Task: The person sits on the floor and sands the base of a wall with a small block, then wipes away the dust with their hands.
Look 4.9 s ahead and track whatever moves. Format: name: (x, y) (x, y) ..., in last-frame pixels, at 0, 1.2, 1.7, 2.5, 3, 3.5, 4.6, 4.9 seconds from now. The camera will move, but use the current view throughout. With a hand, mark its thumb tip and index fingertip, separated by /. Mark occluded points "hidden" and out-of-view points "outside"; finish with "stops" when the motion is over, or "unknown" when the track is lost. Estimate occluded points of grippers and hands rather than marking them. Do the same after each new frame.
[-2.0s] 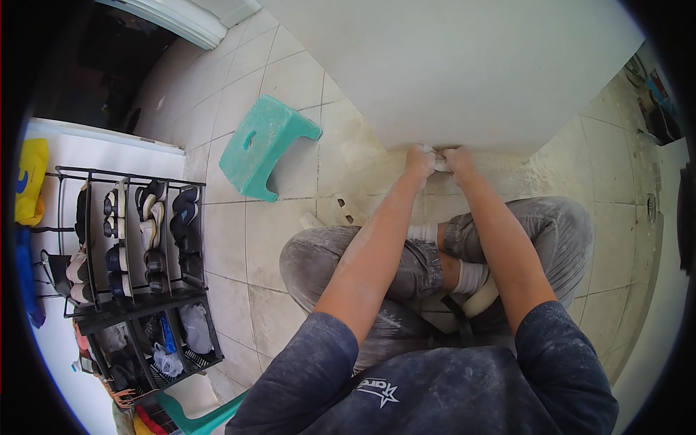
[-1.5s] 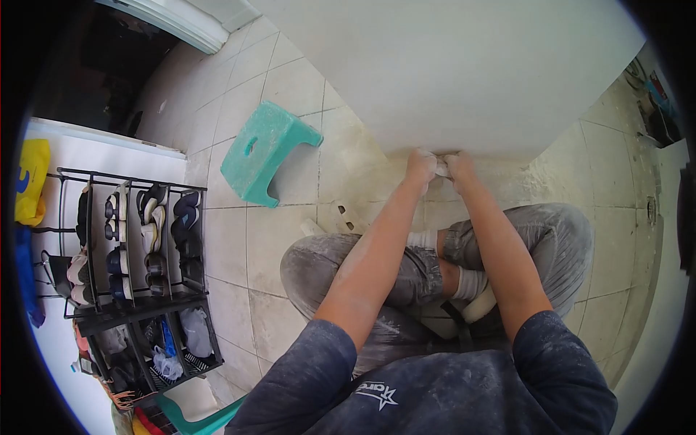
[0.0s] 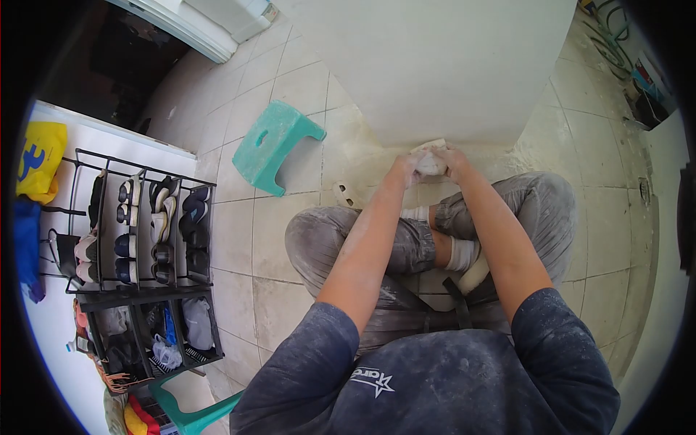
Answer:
small white sanding block: (430, 159) (427, 165) (424, 154) (419, 153) stops
left hand: (425, 153)/(426, 154) (425, 154)/(421, 152) (421, 144)/(415, 140) (416, 143)/(411, 141) (416, 146)/(412, 143) (414, 142)/(411, 140) (413, 147)/(412, 146) (413, 150)/(410, 147)
right hand: (433, 146)/(433, 145) (427, 152)/(426, 153) (425, 144)/(423, 145) (419, 141)/(416, 142) (418, 145)/(416, 146) stops

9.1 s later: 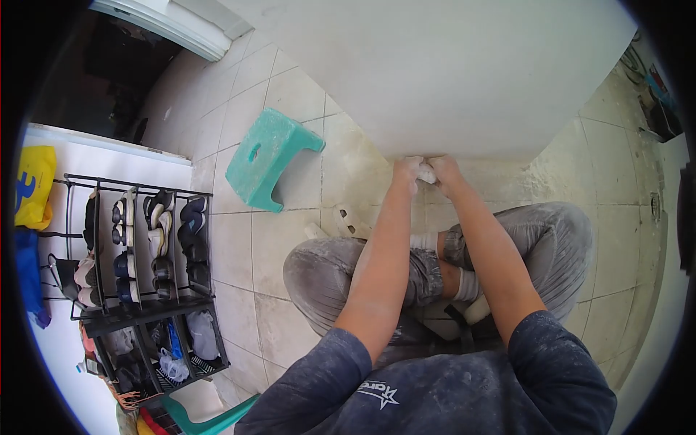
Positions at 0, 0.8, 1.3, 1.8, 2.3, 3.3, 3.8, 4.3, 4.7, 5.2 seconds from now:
small white sanding block: (425, 172) (427, 175) (426, 175) (426, 176) (426, 175) (427, 174) (427, 175) (429, 179) (430, 194) (419, 175)
left hand: (423, 158)/(421, 156) (419, 168)/(415, 162) (419, 163)/(417, 159) (418, 169)/(418, 165) (420, 161)/(418, 158) (420, 161)/(415, 153) (419, 165)/(414, 157) (420, 171)/(417, 167) (417, 182)/(415, 182) (401, 161)/(397, 160)
right hand: (427, 160)/(424, 160) (425, 163)/(423, 161) (424, 161)/(423, 160) (427, 167)/(426, 166) (425, 161)/(423, 162) (426, 162)/(424, 160) (426, 163)/(425, 163) (425, 168)/(425, 168) (427, 182)/(428, 182) (417, 161)/(416, 158)

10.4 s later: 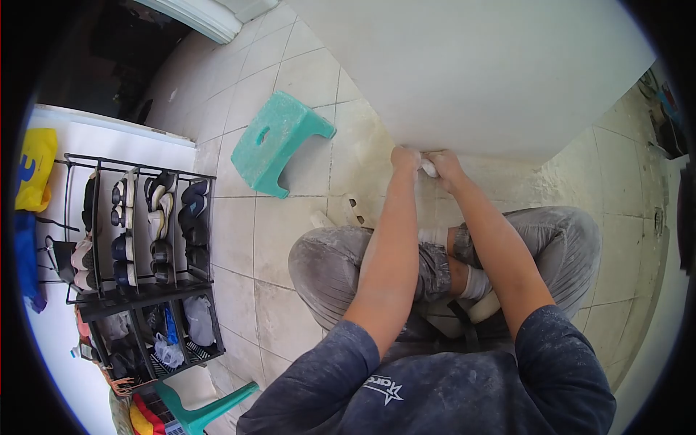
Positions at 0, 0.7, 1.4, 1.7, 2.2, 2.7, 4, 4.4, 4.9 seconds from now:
right hand: (424, 155)/(421, 150) (423, 157)/(421, 153) (426, 157)/(426, 154) (424, 155)/(422, 152) (423, 155)/(422, 151) (423, 155)/(420, 152) (426, 168)/(427, 170) (422, 154)/(419, 151) (423, 154)/(420, 150)

